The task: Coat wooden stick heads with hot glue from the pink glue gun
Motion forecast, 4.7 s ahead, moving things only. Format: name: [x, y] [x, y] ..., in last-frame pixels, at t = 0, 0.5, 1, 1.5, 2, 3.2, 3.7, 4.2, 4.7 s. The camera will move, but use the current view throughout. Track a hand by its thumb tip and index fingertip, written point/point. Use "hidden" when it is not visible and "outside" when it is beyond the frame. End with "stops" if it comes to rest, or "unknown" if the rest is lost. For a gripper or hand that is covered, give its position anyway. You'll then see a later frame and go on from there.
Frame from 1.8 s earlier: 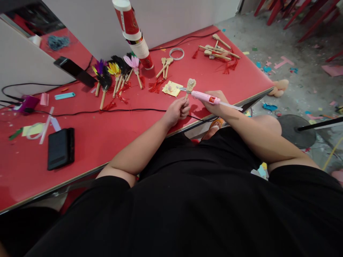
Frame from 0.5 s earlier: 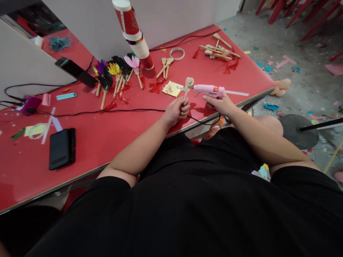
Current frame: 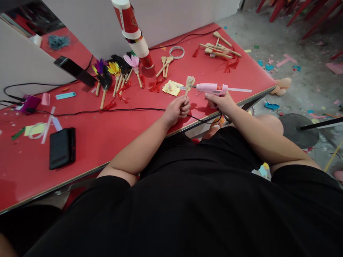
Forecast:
pink hot glue gun: [212, 89] [208, 93] [208, 92] [206, 93] [206, 93] [212, 90] [210, 93] stops
right hand: [200, 94]/[208, 98] [197, 98]/[209, 96] [196, 95]/[209, 95] [197, 94]/[204, 93] [200, 95]/[206, 93] [200, 91]/[212, 90] [198, 95]/[206, 91] stops

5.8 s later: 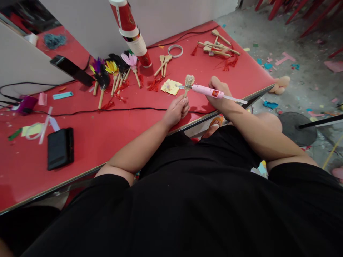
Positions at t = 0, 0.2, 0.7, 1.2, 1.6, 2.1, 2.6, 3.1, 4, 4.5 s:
pink hot glue gun: [208, 92] [209, 92] [209, 91] [209, 91] [210, 91] [211, 85] [217, 81] [206, 90] [206, 91] [211, 91]

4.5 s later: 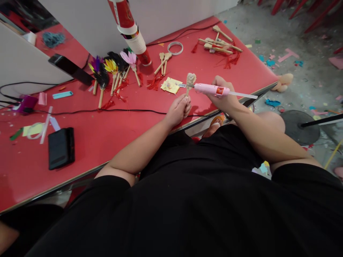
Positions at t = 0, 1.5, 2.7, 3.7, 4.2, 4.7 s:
pink hot glue gun: [212, 89] [210, 87] [213, 85] [210, 87] [212, 86] [218, 85]
left hand: [192, 92]/[185, 104] [193, 93]/[185, 104] [192, 92]/[184, 105] [188, 90]/[181, 101] [189, 95]/[180, 103] [189, 100]/[180, 104]
right hand: [198, 91]/[210, 91] [197, 85]/[207, 86] [197, 90]/[213, 88] [196, 92]/[210, 90] [198, 88]/[210, 85] [203, 91]/[217, 86]

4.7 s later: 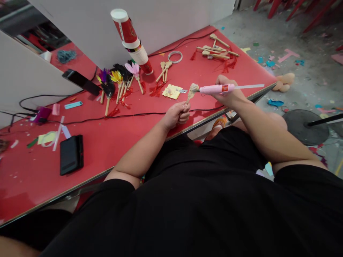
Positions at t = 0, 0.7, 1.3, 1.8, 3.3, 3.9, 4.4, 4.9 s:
pink hot glue gun: [217, 89] [221, 90] [219, 93] [215, 89] [207, 94] stops
right hand: [202, 95]/[216, 90] [205, 98]/[221, 91] [204, 99]/[218, 92] [202, 94]/[215, 90] [196, 98]/[210, 95] stops

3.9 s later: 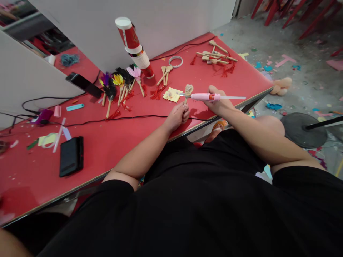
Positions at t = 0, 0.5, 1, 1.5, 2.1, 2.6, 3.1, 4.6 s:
pink hot glue gun: [206, 97] [206, 97] [207, 97] [206, 96] [207, 94] [171, 68] [170, 81] [167, 86]
wooden stick with glue-coated head and red tassel: [186, 98] [187, 98] [187, 98] [187, 97] [185, 98] [150, 88] [146, 87] [146, 87]
left hand: [189, 102]/[183, 110] [190, 103]/[183, 110] [190, 103]/[184, 111] [192, 103]/[183, 110] [190, 99]/[183, 108] [153, 88]/[153, 98] [145, 86]/[150, 99] [145, 84]/[151, 99]
right hand: [195, 101]/[209, 97] [196, 99]/[209, 97] [197, 99]/[209, 96] [198, 100]/[210, 97] [195, 99]/[208, 97] [162, 71]/[178, 83] [161, 88]/[171, 89] [160, 90]/[170, 88]

